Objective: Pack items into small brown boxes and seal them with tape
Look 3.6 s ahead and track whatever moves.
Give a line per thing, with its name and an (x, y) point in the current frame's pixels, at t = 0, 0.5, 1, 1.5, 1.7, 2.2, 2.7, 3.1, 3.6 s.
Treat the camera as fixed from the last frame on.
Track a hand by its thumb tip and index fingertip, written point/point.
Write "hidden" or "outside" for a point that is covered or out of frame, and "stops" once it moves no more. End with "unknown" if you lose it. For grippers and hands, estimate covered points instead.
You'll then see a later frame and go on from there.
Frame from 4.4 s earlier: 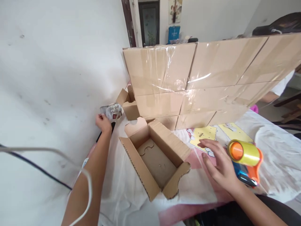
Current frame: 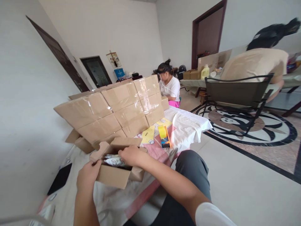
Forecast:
small brown cardboard box: (117, 164) (119, 162) (119, 161) (123, 165) (126, 161) (129, 169) (123, 172) (123, 167) (123, 160)
left hand: (100, 159)/(98, 166) (99, 161)/(99, 166) (99, 162)/(99, 166) (100, 169)/(98, 166) (111, 172)/(110, 160) (112, 172)/(108, 167) (134, 169)/(127, 158) (135, 161)/(126, 154) (133, 157)/(123, 146)
right hand: (122, 159)/(122, 156) (126, 158)/(125, 156) (123, 157)/(124, 153) (147, 145)/(146, 152) (144, 155)/(139, 150) (147, 144)/(142, 134) (142, 148)/(135, 152) (162, 133)/(166, 130) (158, 135)/(161, 135)

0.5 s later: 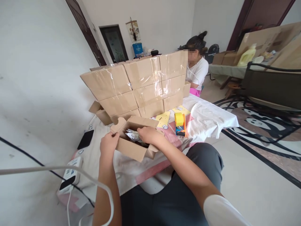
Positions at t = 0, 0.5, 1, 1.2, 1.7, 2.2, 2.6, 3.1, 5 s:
small brown cardboard box: (134, 138) (134, 138) (140, 142) (143, 139) (145, 146) (140, 148) (139, 144) (140, 137) (139, 139)
white printed snack packets: (135, 136) (135, 135) (142, 143) (142, 143) hidden hidden hidden hidden hidden
orange and blue tape dispenser with yellow roll: (180, 124) (180, 124) (180, 124) (180, 124) (180, 124) (180, 124) (180, 124) (179, 126) (186, 128)
left hand: (117, 134)/(116, 137) (117, 134)/(117, 138) (118, 141)/(117, 137) (128, 145)/(127, 135) (129, 146)/(125, 140) (149, 148)/(143, 137) (150, 141)/(141, 133) (148, 137)/(140, 125) (182, 153)/(177, 163)
right hand: (142, 136)/(140, 134) (139, 135)/(139, 132) (165, 129)/(163, 136) (161, 138)/(156, 132) (164, 128)/(160, 118) (159, 131)/(152, 133) (180, 121)/(184, 118) (176, 122)/(179, 123) (199, 118)/(188, 118)

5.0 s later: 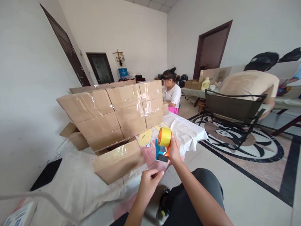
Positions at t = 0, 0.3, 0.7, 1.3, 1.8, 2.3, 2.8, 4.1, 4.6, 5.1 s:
orange and blue tape dispenser with yellow roll: (164, 144) (163, 147) (161, 151) (166, 147) (154, 154) (156, 155) stops
left hand: (162, 171)/(158, 183) (163, 173)/(157, 184) (164, 178)/(159, 184) (151, 175)/(145, 158) (151, 171)/(143, 162) (152, 171)/(144, 161) (148, 169)/(145, 162) (153, 174)/(144, 161) (156, 174)/(146, 161) (159, 175)/(148, 160)
right hand: (172, 135)/(165, 135) (171, 137)/(164, 143) (162, 142)/(161, 147) (167, 130)/(163, 133) (156, 136)/(152, 141) (161, 142)/(158, 144) (161, 142)/(159, 145) (162, 142)/(158, 144) stops

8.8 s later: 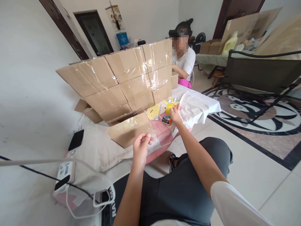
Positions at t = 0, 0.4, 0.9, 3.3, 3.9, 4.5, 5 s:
strip of clear tape: (154, 134) (149, 132) (138, 114) (130, 122) stops
small white sticker: hidden hidden hidden (176, 100) (174, 97) (159, 117) (156, 122)
left hand: (151, 134)/(151, 137) (145, 135)/(147, 138) (117, 124)/(116, 117) (140, 135)/(138, 122) (140, 128)/(139, 116) (141, 132)/(141, 123) (141, 134)/(140, 125)

